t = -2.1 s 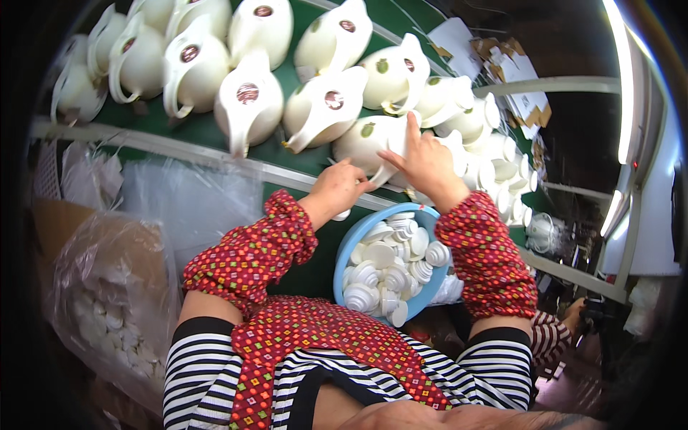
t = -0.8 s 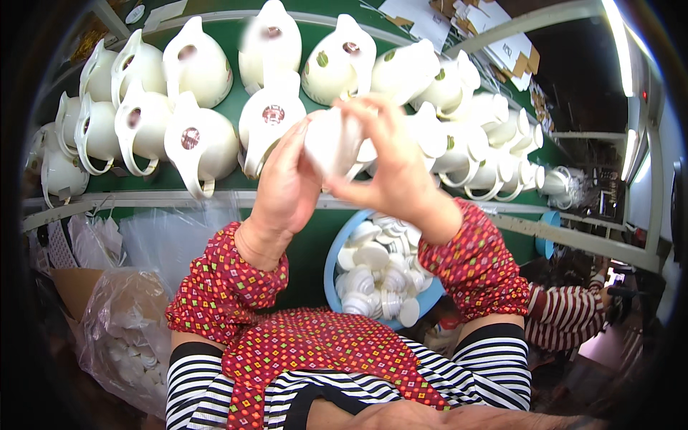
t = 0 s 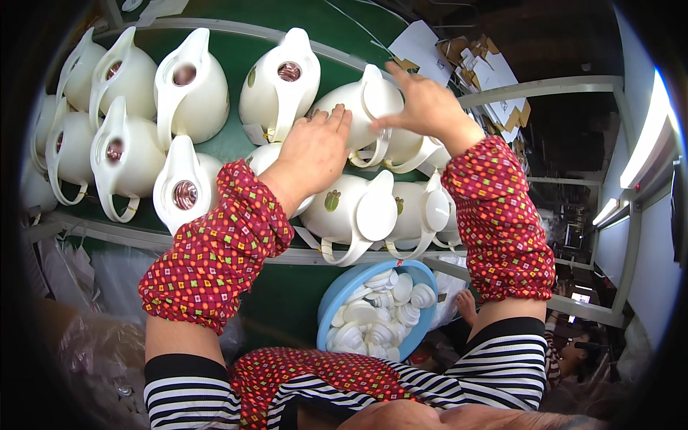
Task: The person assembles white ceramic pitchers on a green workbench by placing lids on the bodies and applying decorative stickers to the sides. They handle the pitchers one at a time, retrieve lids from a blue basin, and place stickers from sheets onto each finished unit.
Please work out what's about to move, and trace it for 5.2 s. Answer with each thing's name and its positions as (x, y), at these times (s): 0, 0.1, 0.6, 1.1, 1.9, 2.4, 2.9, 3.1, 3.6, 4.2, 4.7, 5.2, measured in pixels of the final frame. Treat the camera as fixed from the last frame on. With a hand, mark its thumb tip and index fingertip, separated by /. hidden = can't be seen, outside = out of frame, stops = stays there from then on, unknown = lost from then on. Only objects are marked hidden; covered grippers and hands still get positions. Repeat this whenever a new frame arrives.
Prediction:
white round lid: (382, 99) (382, 103) (380, 99) (377, 103) (391, 116) stops
white round lid: hidden hidden hidden hidden hidden hidden (206, 205) (173, 180) (208, 194) (195, 199) (193, 194) (193, 194)
white round lid: hidden hidden hidden hidden hidden hidden (399, 298) (409, 306) (295, 190) (302, 190) stops
white round lid: hidden hidden hidden hidden hidden hidden hidden hidden hidden (311, 55) (320, 42) (318, 70)
left hand: (342, 151)/(346, 113) (344, 151)/(350, 112) (338, 148)/(345, 113) (328, 147)/(341, 112) (412, 258)/(414, 247) (416, 240)/(412, 238) (218, 221)/(190, 183) (172, 188)/(166, 167) (201, 194)/(188, 149) (225, 226)/(200, 157) (309, 169)/(305, 114) (324, 162)/(316, 117)
right hand: (375, 113)/(387, 81) (365, 117)/(381, 80) (370, 120)/(388, 78) (353, 98)/(385, 107) (389, 322)/(397, 306) (385, 295)/(384, 280) (390, 307)/(402, 280) (391, 313)/(413, 274) (281, 213)/(299, 135) (225, 99)/(230, 65) (309, 61)/(341, 34) (302, 81)/(335, 46)

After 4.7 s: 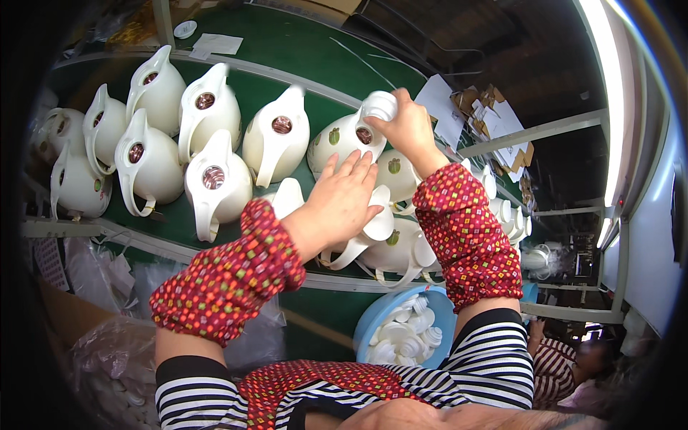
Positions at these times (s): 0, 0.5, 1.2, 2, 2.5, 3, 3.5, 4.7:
white round lid: (378, 107) (377, 131) (377, 131) (372, 132) (374, 132) (375, 135) (383, 139) (383, 139)
left hand: (376, 208)/(372, 166) (381, 204)/(373, 168) (386, 205)/(375, 171) (388, 208)/(369, 193) (391, 214)/(369, 198) (392, 208)/(370, 194) (366, 289)/(356, 254) (356, 283)/(351, 265)
right hand: (369, 123)/(392, 102) (366, 139)/(386, 111) (390, 155)/(373, 119) (367, 149)/(370, 113) (370, 155)/(370, 116) (362, 126)/(397, 126) (386, 241)/(385, 195) (369, 242)/(377, 198)

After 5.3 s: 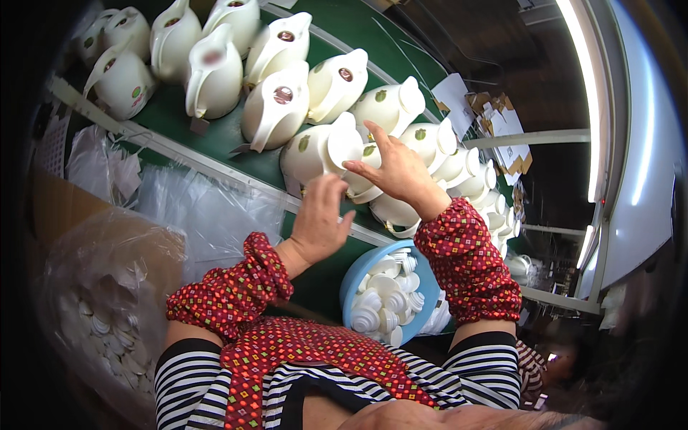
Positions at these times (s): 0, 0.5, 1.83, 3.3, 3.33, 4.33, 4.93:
white round lid: (344, 147) (339, 146) (345, 149) (344, 144) (350, 143) (362, 158) (362, 158)
left hand: (351, 216)/(343, 180) (341, 190)/(313, 137) unknown
right hand: (347, 166)/(373, 124) (358, 164)/(331, 155) (345, 174)/(339, 131) (329, 137)/(367, 142) (334, 138)/(369, 143) (388, 297)/(396, 279) (399, 196)/(401, 171)

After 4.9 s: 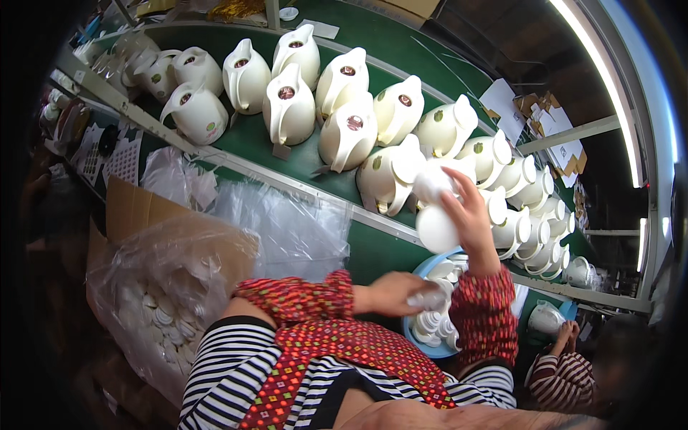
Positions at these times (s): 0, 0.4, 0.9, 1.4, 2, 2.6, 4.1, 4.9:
white round lid: (432, 183) (363, 109) (358, 119) (358, 119) (358, 119) (358, 119) (354, 115) (352, 114)
white round lid: (437, 228) (432, 156) (421, 92) (408, 96) (416, 97) (413, 98) (408, 94) (408, 94)
white round lid: (425, 298) (279, 84) (293, 82) stops
left hand: (420, 309)/(436, 283) (279, 110)/(294, 85) (313, 109)/(314, 88) (359, 62)/(359, 53) (398, 149)/(402, 122) (392, 151)/(398, 135) (354, 172)/(331, 131) (365, 171)/(341, 122)
right hand: (442, 195)/(443, 172) (366, 136)/(352, 117) (430, 77)/(427, 78) (407, 109)/(407, 74) (419, 115)/(409, 91) (411, 114)/(409, 83) (383, 135)/(342, 120) (372, 145)/(361, 109)

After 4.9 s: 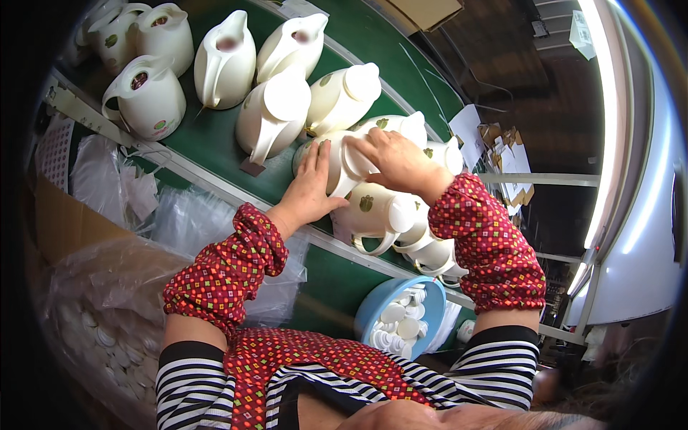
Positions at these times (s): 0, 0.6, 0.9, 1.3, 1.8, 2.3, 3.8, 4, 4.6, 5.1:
white round lid: (360, 154) (356, 153) (372, 162) stops
white round lid: (287, 97) (287, 97) (287, 97) (287, 97) (287, 97) (287, 97) (295, 102) (297, 105) (305, 107) (312, 110)
right hand: (362, 181)/(357, 137) (341, 170)/(371, 144) (356, 127)/(365, 92) (357, 100)/(371, 73) (375, 111)/(358, 72) (345, 102)/(372, 77) (310, 129)/(294, 83) (289, 125)/(316, 91) (400, 214)/(407, 200) (363, 339)/(378, 329)

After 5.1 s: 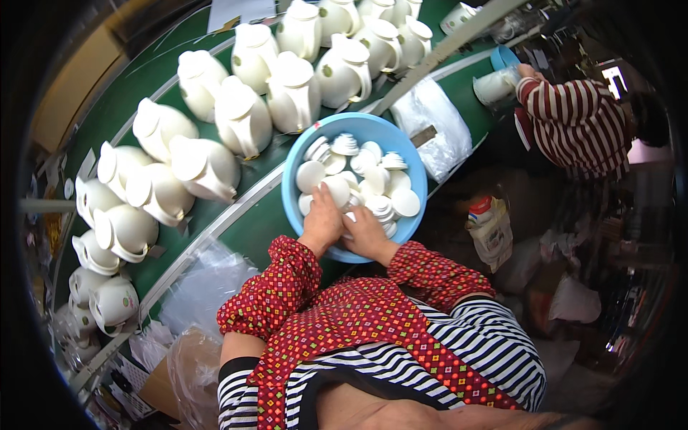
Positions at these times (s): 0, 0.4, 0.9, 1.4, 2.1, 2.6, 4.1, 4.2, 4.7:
white round lid: hidden hidden (334, 177) (90, 311) stops
white round lid: hidden hidden (343, 224) (128, 318) (77, 290) (79, 287) (79, 281) stops
white round lid: hidden hidden hidden (375, 180) (79, 258) stops
left hand: (337, 214)/(319, 185) (351, 208)/(335, 176) (335, 191)/(325, 169) (103, 307)/(87, 305) (58, 286)/(62, 288) (62, 274)/(62, 279) (120, 201)/(107, 205) (120, 201)/(107, 204) (103, 206)/(98, 209)
right hand: (344, 238)/(341, 218) (381, 183)/(385, 170) (376, 177)/(384, 172) (373, 181)/(381, 168) (79, 243)/(90, 218) (64, 185)/(85, 176) (97, 192)/(82, 189) (93, 194)/(86, 175) (98, 193)/(79, 196)

